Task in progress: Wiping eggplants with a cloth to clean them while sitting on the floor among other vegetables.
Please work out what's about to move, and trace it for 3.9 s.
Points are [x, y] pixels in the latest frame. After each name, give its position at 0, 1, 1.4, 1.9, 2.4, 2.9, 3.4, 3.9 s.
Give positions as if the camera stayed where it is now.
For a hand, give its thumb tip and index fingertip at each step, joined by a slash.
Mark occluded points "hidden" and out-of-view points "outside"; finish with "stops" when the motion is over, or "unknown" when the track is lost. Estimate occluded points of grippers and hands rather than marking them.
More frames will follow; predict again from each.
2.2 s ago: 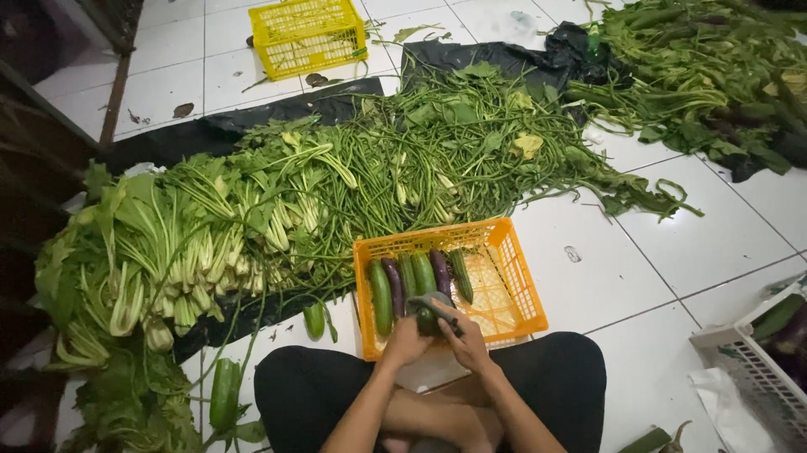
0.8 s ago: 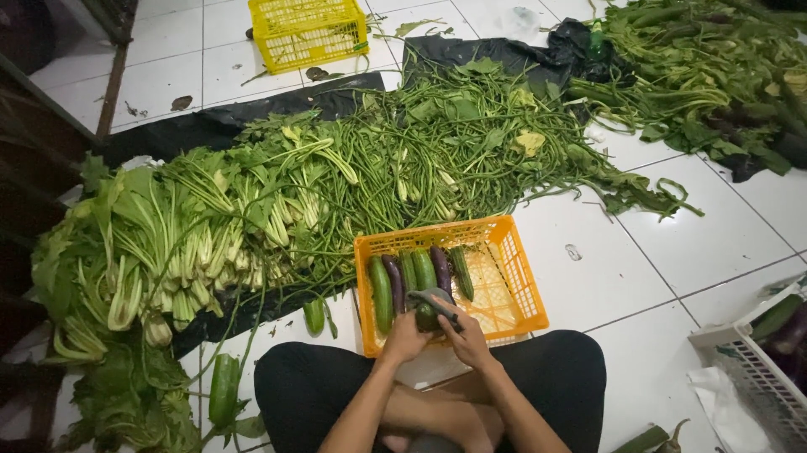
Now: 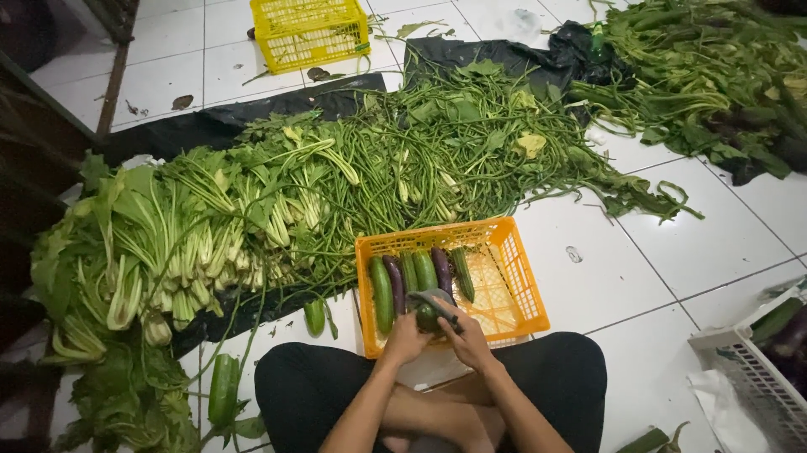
right hand: [439, 317]/[431, 300] [438, 323]/[433, 303] [438, 322]/[433, 303] [436, 313]/[432, 311] [438, 316]/[431, 303] [441, 315]/[436, 308] [439, 313]/[437, 318] [443, 315]/[436, 298]

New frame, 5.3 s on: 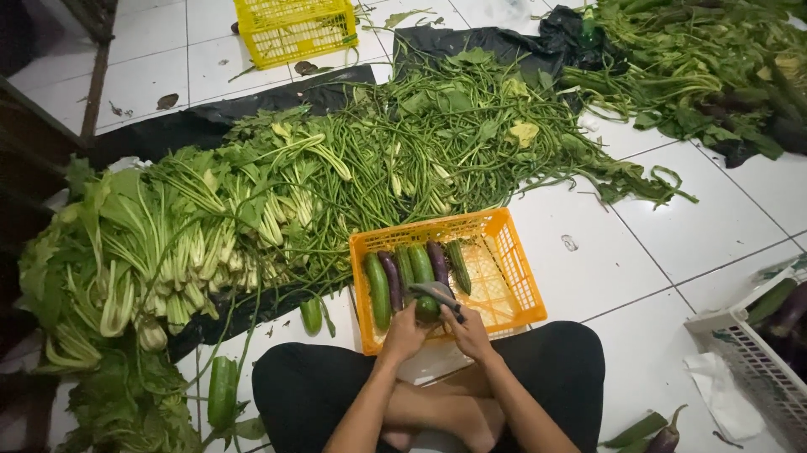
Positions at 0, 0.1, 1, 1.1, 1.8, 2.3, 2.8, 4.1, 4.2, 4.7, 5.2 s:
gray cloth with dark edging: [439, 294] [439, 295] [439, 293] [438, 294] [435, 294] [436, 293] [436, 294] [432, 294] [432, 294] [421, 296] [438, 293]
right hand: [442, 306]/[436, 316] [439, 306]/[437, 321] [440, 304]/[443, 322] [443, 304]/[443, 324] [441, 304]/[438, 315] [445, 304]/[437, 307] [445, 306]/[439, 310] [436, 311]/[429, 296] [436, 312]/[429, 296] [427, 323]/[418, 304] [441, 305]/[433, 296]

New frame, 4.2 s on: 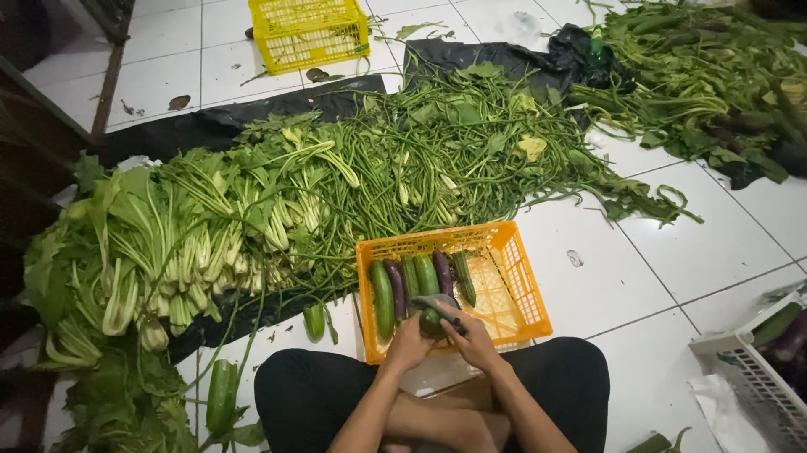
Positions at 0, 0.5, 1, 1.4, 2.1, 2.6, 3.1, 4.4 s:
right hand: [442, 323]/[435, 307] [433, 334]/[424, 315] [447, 317]/[439, 307] [446, 318]/[442, 328] [449, 319]/[441, 329] [450, 320]/[450, 331] [450, 318]/[448, 327] [449, 329]/[440, 312]

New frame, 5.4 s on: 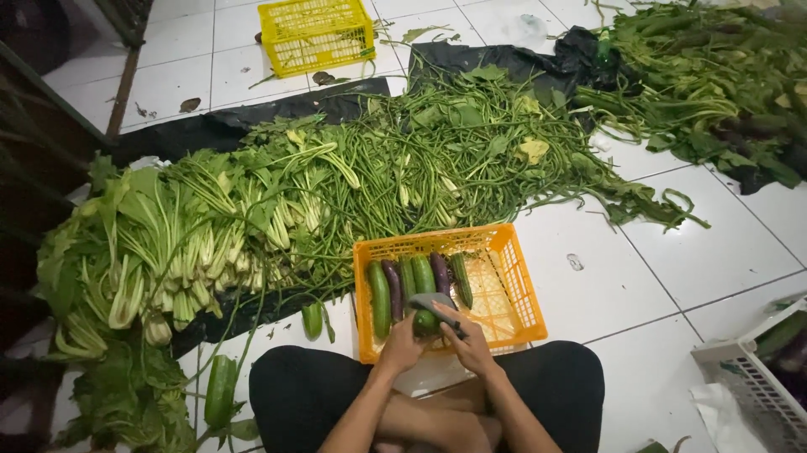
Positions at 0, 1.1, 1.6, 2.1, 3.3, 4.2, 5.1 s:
left hand: [434, 337]/[429, 314] [429, 344]/[428, 339] [431, 341]/[429, 334] [440, 338]/[432, 326] stops
right hand: [440, 327]/[432, 308] [439, 326]/[431, 309] [442, 323]/[434, 306] [443, 319]/[442, 325] [445, 318]/[452, 336] [448, 318]/[441, 316] [449, 320]/[446, 330]

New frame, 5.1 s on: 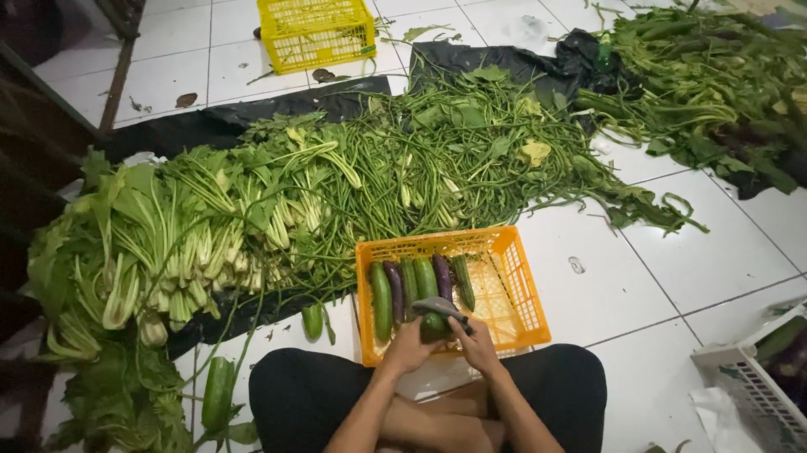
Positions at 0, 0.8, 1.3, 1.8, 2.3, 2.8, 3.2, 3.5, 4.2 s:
right hand: [452, 322]/[448, 332] [450, 323]/[442, 325] [451, 322]/[443, 325] [453, 323]/[441, 318] [450, 323]/[441, 327] [454, 321]/[444, 320] [453, 319]/[443, 324] [452, 319]/[442, 317] [450, 321]/[442, 314]

